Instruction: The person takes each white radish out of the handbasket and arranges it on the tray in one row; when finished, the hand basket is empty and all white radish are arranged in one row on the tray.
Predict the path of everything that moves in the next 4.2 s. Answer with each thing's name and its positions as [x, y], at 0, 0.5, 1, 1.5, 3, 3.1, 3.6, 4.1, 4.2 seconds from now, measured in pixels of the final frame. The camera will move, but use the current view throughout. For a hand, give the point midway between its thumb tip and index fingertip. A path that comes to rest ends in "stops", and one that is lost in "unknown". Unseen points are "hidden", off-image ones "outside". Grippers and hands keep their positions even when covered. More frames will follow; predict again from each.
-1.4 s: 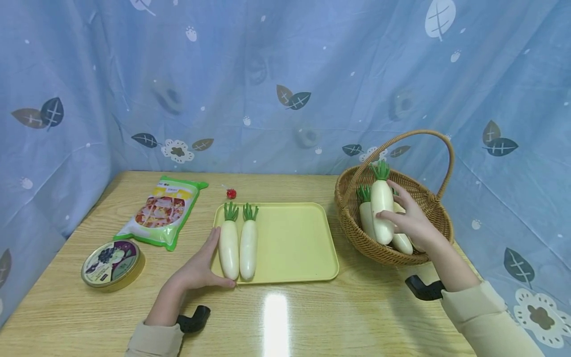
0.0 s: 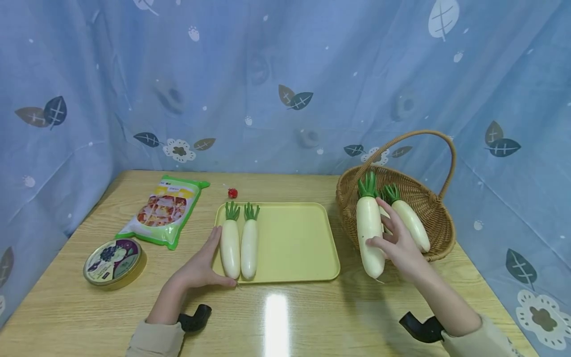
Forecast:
white radish with green top: [369, 234] [355, 246] [327, 245] [314, 242] [271, 250] [270, 251] stops
right hand: [375, 218] [364, 229] [331, 230] [315, 228] [269, 238] [266, 238] [260, 241] stops

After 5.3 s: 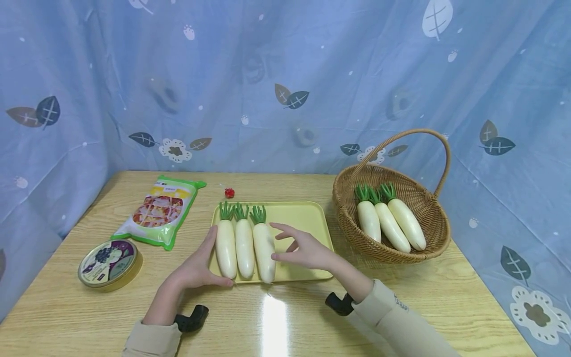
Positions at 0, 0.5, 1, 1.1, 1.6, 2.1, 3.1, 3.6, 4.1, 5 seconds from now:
right hand: [271, 241] [284, 238] [307, 227] [313, 224] [335, 212] [351, 206] [383, 197] [391, 195] [393, 198] [397, 204]

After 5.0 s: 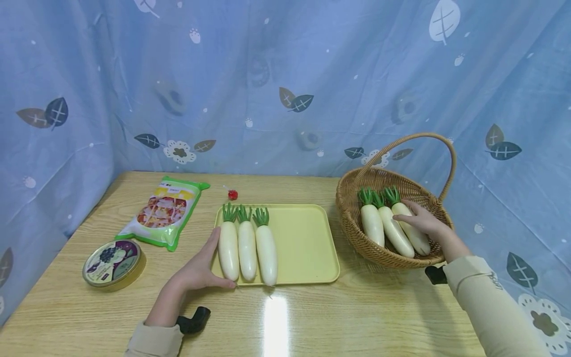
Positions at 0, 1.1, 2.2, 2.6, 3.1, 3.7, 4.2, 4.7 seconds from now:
white radish with green top: [411, 228] [406, 218] [403, 210] [398, 216] [393, 229] [372, 240] [356, 252] [337, 260]
right hand: [401, 208] [401, 196] [401, 183] [394, 190] [384, 202] [374, 215] [359, 228] [335, 238]

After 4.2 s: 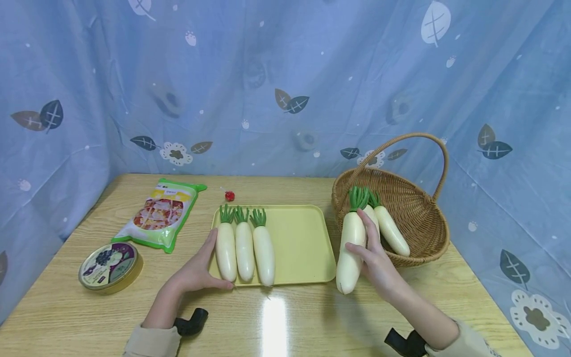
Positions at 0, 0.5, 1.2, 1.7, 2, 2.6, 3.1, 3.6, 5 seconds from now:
white radish with green top: [352, 251] [333, 259] [306, 250] [290, 252] [285, 251] stops
right hand: [355, 227] [332, 237] [302, 232] [284, 236] [280, 234] [274, 235] [277, 237] [283, 234] [329, 213]

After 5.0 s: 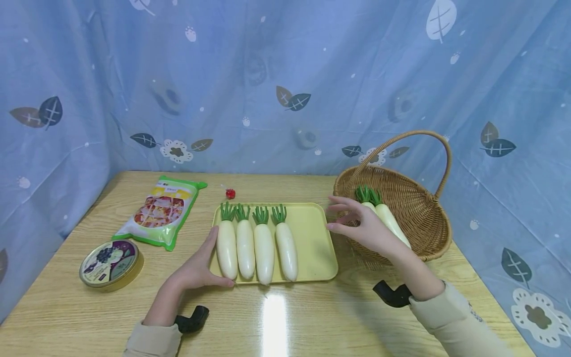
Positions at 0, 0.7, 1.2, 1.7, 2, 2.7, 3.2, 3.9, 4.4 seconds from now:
right hand: [330, 212] [358, 206] [367, 206] [372, 207] [377, 208] [382, 214] [385, 217] [385, 219] [394, 216]

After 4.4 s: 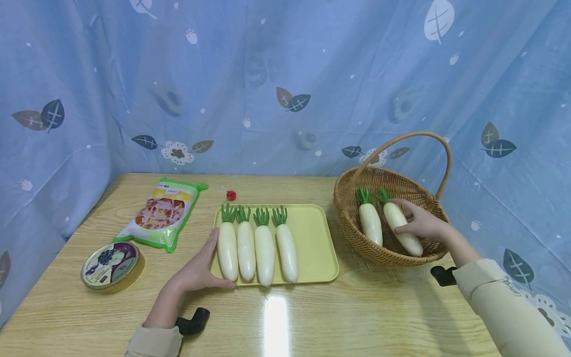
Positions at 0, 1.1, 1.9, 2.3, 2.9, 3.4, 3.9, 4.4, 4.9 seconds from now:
white radish with green top: [401, 229] [408, 220] [394, 251] [367, 261] [323, 261] [309, 253] [302, 249] stops
right hand: [394, 216] [409, 199] [391, 231] [362, 243] [318, 244] [307, 237] [298, 234] stops

